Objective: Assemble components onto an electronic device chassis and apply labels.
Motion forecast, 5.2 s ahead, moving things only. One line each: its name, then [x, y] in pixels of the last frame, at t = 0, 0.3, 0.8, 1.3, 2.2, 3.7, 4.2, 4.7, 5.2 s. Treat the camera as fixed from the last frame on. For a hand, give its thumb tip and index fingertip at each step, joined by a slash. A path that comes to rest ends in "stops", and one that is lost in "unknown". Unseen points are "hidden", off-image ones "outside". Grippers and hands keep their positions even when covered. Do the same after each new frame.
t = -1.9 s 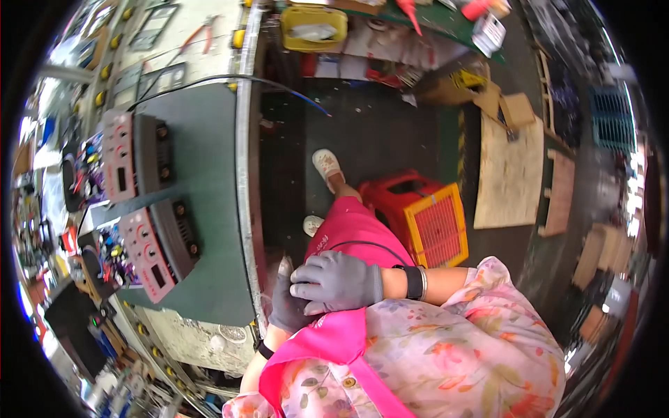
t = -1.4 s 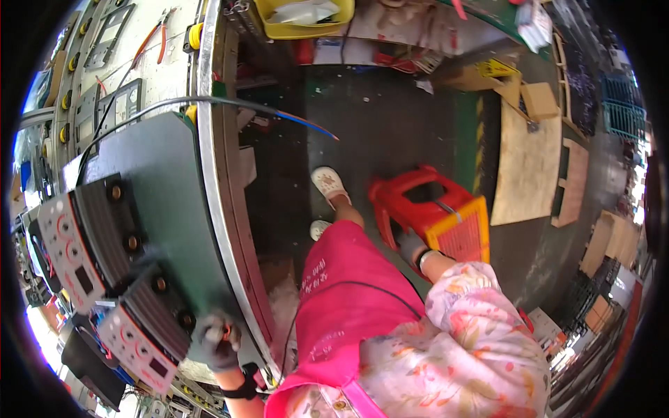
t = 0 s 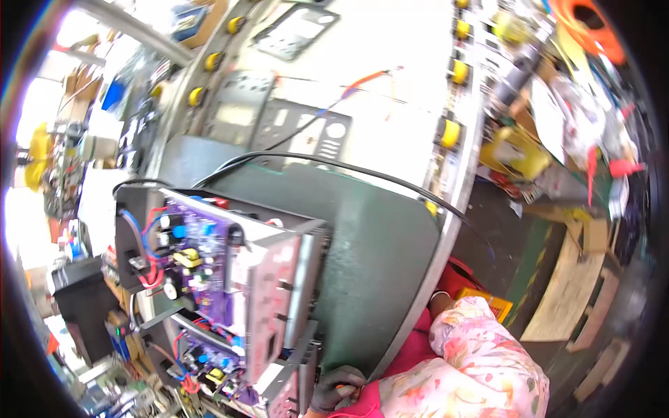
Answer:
black knob with orange cap: hidden hidden hidden hidden [274, 235] [293, 291] stops
black knob with orange cap: hidden hidden hidden hidden hidden hidden [370, 374] [292, 323] [285, 322]
left hand: [353, 390]/[361, 385] [359, 381]/[368, 375] [359, 371]/[360, 359] [423, 377]/[415, 355] [331, 363]/[338, 347] [342, 366]/[339, 348] [369, 369]/[364, 339] [353, 363]/[356, 344] [357, 361]/[361, 340]
right hand: [405, 283]/[408, 273] [373, 252]/[370, 241] [418, 235]/[414, 225] [432, 384]/[406, 398] [276, 268]/[264, 254] [312, 297]/[285, 308] [376, 353]/[345, 368] [298, 287]/[271, 302] [296, 286]/[276, 302]

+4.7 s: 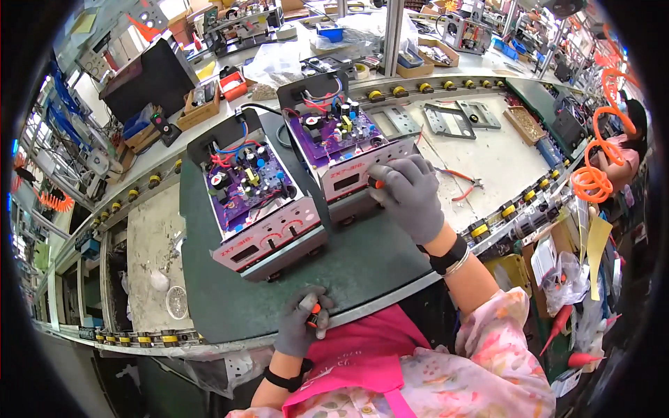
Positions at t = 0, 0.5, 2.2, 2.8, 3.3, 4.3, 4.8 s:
black knob with orange cap: hidden hidden hidden hidden hidden [291, 325] [293, 261]
left hand: [309, 298]/[321, 292] [314, 299]/[326, 293] [280, 316]/[294, 305] [288, 315]/[304, 306] [293, 314]/[310, 307] [268, 315]/[299, 298] [281, 316]/[287, 301]
right hand: [377, 188]/[375, 169] [377, 187]/[372, 174] [310, 238]/[301, 221] [303, 238]/[297, 225] [301, 233]/[294, 226] [308, 331]/[283, 313] [293, 261]/[285, 246]

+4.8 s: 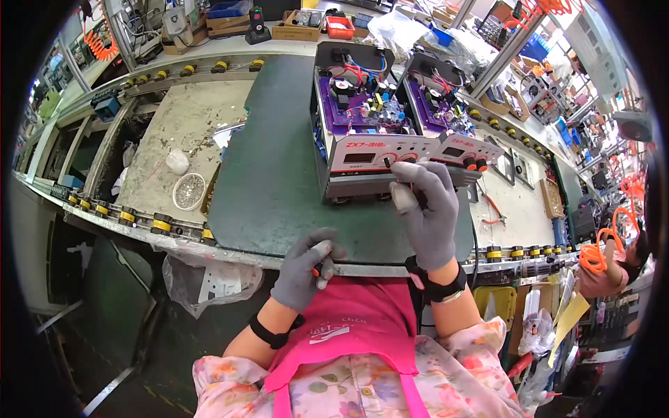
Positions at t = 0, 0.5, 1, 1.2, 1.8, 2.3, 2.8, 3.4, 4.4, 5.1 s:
dark green conveyor pallet: [340, 167] [340, 167] [340, 167] [340, 167] [340, 167] [340, 167] [340, 167] [350, 185] [353, 174] [353, 174]
black knob with orange cap: [408, 186] [393, 169] [387, 169] stops
black knob with orange cap: [316, 273] [313, 271] [315, 274] [316, 270] [470, 292] hidden hidden hidden hidden hidden
black power cables with blue wire ends: [475, 240] [475, 240] [475, 240] [475, 240] [475, 240] [475, 240] [475, 240] [475, 240] [485, 187] [463, 84]
left hand: [324, 244]/[332, 233] [319, 246]/[327, 237] [322, 247]/[332, 240] [319, 242]/[334, 239] [422, 268]/[420, 233] [399, 181]/[385, 129] [409, 181]/[387, 136] [419, 188]/[399, 135] [379, 271]/[382, 246] [413, 259]/[434, 181]
right hand: [394, 189]/[401, 171] [385, 178]/[395, 155] [377, 172]/[389, 157] [380, 182]/[394, 159] [465, 304]/[475, 285] [549, 308]/[560, 297] [460, 171]/[477, 136] [460, 257]/[476, 239] [493, 214]/[491, 213] [476, 86]/[464, 117]

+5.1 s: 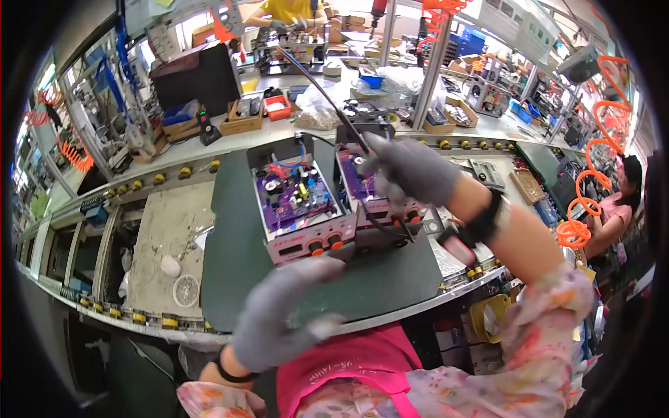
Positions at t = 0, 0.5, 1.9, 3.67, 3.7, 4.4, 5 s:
open welder chassis with purple circuit board: [301, 201] [301, 201] [301, 201] [301, 201] [301, 201] [301, 201] [129, 231]
open welder chassis with purple circuit board: [371, 188] [371, 188] [371, 188] [371, 188] [371, 188] [371, 188] [178, 208]
dark green conveyor pallet: [319, 242] [319, 242] [319, 242] [319, 242] [319, 242] [294, 243] [178, 257]
black power cables with blue wire ends: [366, 152] [355, 281] [355, 281] [355, 281] [355, 281] [355, 281] [177, 295]
left hand: [335, 325]/[328, 268] [226, 359]/[191, 290] outside/[319, 409] [245, 341]/[232, 311] [246, 342]/[232, 312] [199, 352]/[195, 347] [190, 307]/[182, 293]
right hand: [372, 153]/[374, 182] [398, 150]/[391, 148] outside [511, 351]/[528, 316] [513, 347]/[531, 311] [427, 251]/[431, 250] [260, 309]/[253, 296]

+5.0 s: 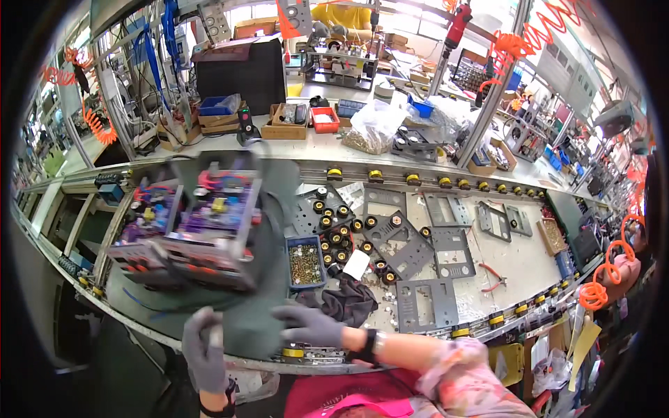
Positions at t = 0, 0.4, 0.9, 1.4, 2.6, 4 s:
open welder chassis with purple circuit board: [149, 230] [74, 221] hidden hidden hidden hidden
open welder chassis with purple circuit board: [217, 222] [59, 206] [59, 206] [59, 206] hidden hidden
dark green conveyor pallet: [204, 270] [69, 219] [69, 219] [69, 219] hidden hidden
black power cables with blue wire ends: [193, 306] [89, 271] hidden hidden hidden hidden
white sticker sheet with red triangles: hidden hidden hidden [244, 264] [393, 332] [404, 340]
left hand: [214, 330]/[206, 313] [179, 259]/[167, 251] [206, 271]/[187, 252] [246, 267]/[231, 246] [382, 341]/[378, 333] [397, 346]/[393, 341]
right hand: [289, 337]/[281, 321] [334, 378]/[323, 370] [367, 361]/[365, 354] [369, 355]/[366, 351] [403, 337]/[401, 326] [414, 344]/[421, 331]

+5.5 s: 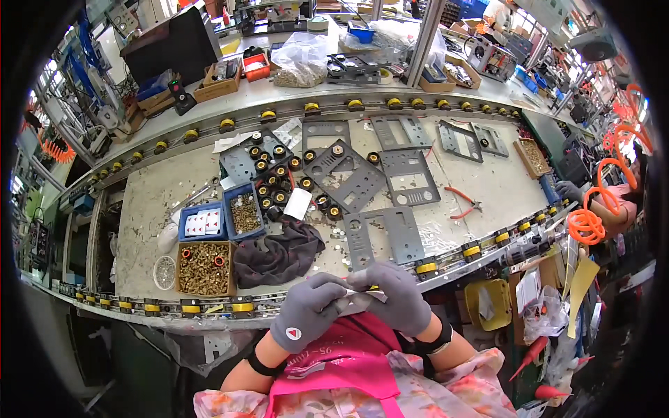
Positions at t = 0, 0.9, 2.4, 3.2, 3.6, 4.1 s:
white sticker sheet with red triangles: [350, 296] [345, 287] [343, 312] [345, 296] [339, 305] [343, 313]
round white sticker with red triangle: [294, 333] [291, 330] [282, 341] [288, 336] [269, 341] [278, 345]
left hand: [344, 302]/[344, 294] [338, 301]/[335, 287] [339, 316]/[327, 315] [337, 313]/[329, 309] [327, 318]/[319, 315] [334, 320]/[332, 317]
right hand: [357, 296]/[354, 280] [355, 305]/[357, 296] [352, 310]/[344, 299] [344, 320]/[338, 316] [359, 307]/[353, 291] [357, 312]/[351, 300]

